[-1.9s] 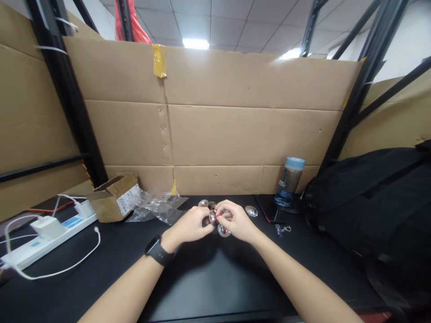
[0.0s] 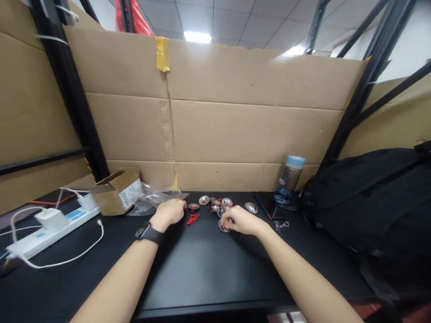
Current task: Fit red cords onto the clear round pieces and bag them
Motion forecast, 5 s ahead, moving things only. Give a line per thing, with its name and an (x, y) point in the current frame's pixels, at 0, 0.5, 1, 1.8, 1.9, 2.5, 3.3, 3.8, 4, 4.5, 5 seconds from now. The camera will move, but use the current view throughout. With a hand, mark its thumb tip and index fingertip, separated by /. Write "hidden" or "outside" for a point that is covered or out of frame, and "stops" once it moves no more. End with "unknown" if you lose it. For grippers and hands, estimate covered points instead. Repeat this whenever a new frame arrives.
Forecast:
shiny round disc: (224, 224) (222, 213) (227, 215) (226, 212) (225, 213) (220, 206) (226, 202) (248, 204) (249, 204) (246, 206) (245, 206)
short red cord: hidden hidden hidden hidden hidden (217, 207) (194, 196) (189, 213) hidden hidden hidden
left hand: (181, 209)/(185, 210) (182, 214)/(190, 214) (178, 213)/(184, 213) (189, 208)/(193, 211) (191, 211)/(194, 214) (216, 211)/(219, 208) (191, 197)/(192, 198) (187, 212)/(188, 214) (184, 214)/(190, 213) (193, 204)/(196, 206) (193, 205)/(193, 207)
right hand: (229, 225)/(223, 230) (227, 215)/(215, 211) (224, 212)/(217, 213) (221, 211)/(222, 212) (221, 211)/(222, 212) (218, 210)/(225, 211) (225, 205)/(229, 195) (248, 210)/(247, 204) (250, 209)/(247, 201) (248, 208)/(248, 207) (247, 208)/(244, 204)

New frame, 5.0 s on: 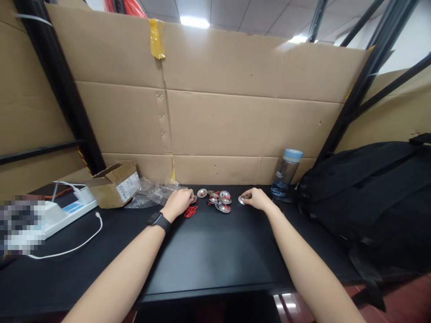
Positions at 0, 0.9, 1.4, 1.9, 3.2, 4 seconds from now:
shiny round disc: (193, 199) (211, 199) (240, 192) (243, 197) hidden hidden
shiny round disc: (202, 193) (202, 193) (202, 193) (203, 193) (203, 190) (242, 198)
left hand: (191, 198)/(192, 200) (209, 196)/(213, 198) (192, 201)/(192, 204) (207, 202)/(207, 197) (206, 194)/(206, 193) (197, 200)/(198, 202)
right hand: (244, 201)/(242, 197) (208, 209)/(209, 193) (239, 197)/(236, 187) (243, 201)/(241, 196) (229, 193)/(223, 188) (242, 199)/(243, 200)

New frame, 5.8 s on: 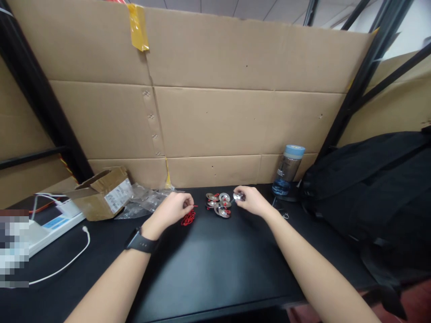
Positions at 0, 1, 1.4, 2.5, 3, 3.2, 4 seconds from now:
shiny round disc: (238, 195) (250, 199) (250, 199) hidden hidden hidden hidden
shiny round disc: hidden (219, 207) (215, 206) hidden (249, 199) (249, 199) hidden
shiny round disc: hidden hidden hidden (225, 199) (213, 208) (213, 207) (245, 199)
short red cord: hidden (217, 204) (214, 205) (190, 213) hidden hidden hidden
short red cord: hidden hidden hidden hidden (220, 210) (220, 206) (185, 211)
left hand: (192, 206)/(193, 208) (215, 209)/(217, 210) (214, 207)/(214, 210) (192, 209)/(191, 214) (211, 205)/(214, 205) (215, 208)/(215, 209) (181, 212)/(182, 215)
right hand: (237, 202)/(233, 196) (219, 203)/(221, 204) (215, 208)/(218, 208) (236, 208)/(231, 199) (221, 205)/(217, 204) (218, 205)/(215, 204) (250, 197)/(246, 194)

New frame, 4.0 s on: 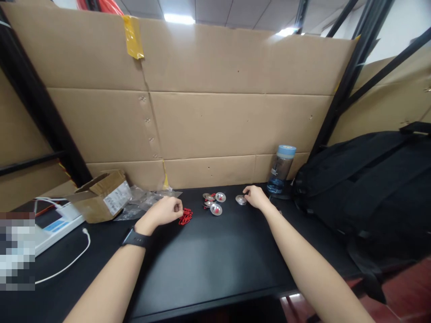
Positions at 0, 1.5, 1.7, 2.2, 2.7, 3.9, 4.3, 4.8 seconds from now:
shiny round disc: (216, 209) (210, 203) (212, 205) (222, 196) (242, 199) (242, 200) (242, 200) hidden
short red cord: (217, 211) (215, 205) (215, 202) (201, 203) (187, 212) hidden hidden hidden
short red cord: hidden hidden hidden hidden hidden (212, 205) (211, 205) (196, 202)
left hand: (179, 213)/(180, 215) (211, 204)/(213, 203) (213, 205)/(218, 205) (197, 203)/(199, 205) (182, 212)/(181, 215) (210, 207)/(210, 207) (207, 204)/(211, 203) (192, 202)/(196, 204)
right hand: (246, 197)/(241, 194) (214, 203)/(213, 199) (216, 203)/(214, 199) (225, 196)/(225, 192) (246, 196)/(242, 194) (210, 203)/(214, 202) (207, 210)/(207, 198) (231, 194)/(224, 192)

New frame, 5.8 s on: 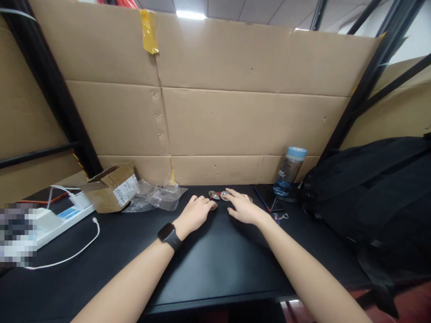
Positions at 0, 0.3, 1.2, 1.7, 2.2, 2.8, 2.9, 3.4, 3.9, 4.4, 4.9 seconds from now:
shiny round disc: (213, 205) (212, 207) (212, 205) (213, 207) (246, 195) (245, 197) hidden hidden hidden hidden hidden
shiny round disc: (224, 196) (224, 196) (224, 196) (224, 196) (224, 196) (224, 196) (224, 196) (230, 204) (225, 205) (220, 208) (220, 208)
left hand: (209, 208)/(216, 209) (211, 209)/(210, 212) (209, 197)/(210, 203) (208, 200)/(208, 209) (195, 195)/(189, 204) (193, 196)/(186, 205) (194, 196)/(187, 206) (200, 196)/(195, 206) (220, 217)/(225, 207) (216, 210)/(219, 204) (215, 210)/(218, 206)
right hand: (231, 209)/(222, 196) (222, 214)/(212, 205) (211, 218)/(209, 199) (210, 220)/(208, 202) (246, 199)/(248, 196) (243, 201)/(242, 193) (238, 200)/(235, 192) (233, 205)/(230, 209) (230, 207)/(227, 205) (238, 193)/(236, 193) (227, 209)/(221, 202)

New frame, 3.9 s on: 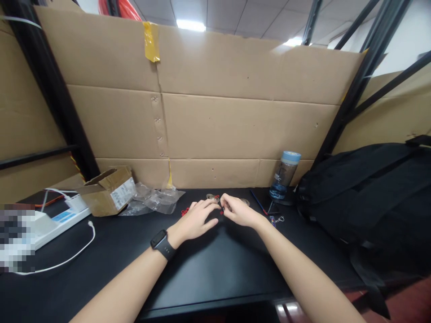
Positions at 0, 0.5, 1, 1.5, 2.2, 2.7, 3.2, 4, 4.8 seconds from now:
shiny round disc: (222, 208) (217, 212) (217, 212) (217, 213) (243, 201) stops
short red cord: (222, 212) (222, 213) (222, 215) (219, 226) (186, 207) (191, 211) hidden hidden hidden
left hand: (217, 220)/(222, 210) (213, 213)/(216, 207) (212, 213)/(215, 209) (213, 230)/(219, 226) (186, 204)/(182, 205) (191, 210)/(186, 211) (193, 207)/(189, 210) (209, 208)/(209, 206) (208, 202)/(210, 203)
right hand: (227, 210)/(224, 208) (235, 196)/(233, 197) (224, 213)/(218, 205) (222, 216)/(214, 211) (243, 194)/(243, 193) (244, 201)/(245, 200) (234, 197)/(229, 192) (217, 203)/(216, 200) (212, 214)/(211, 197)

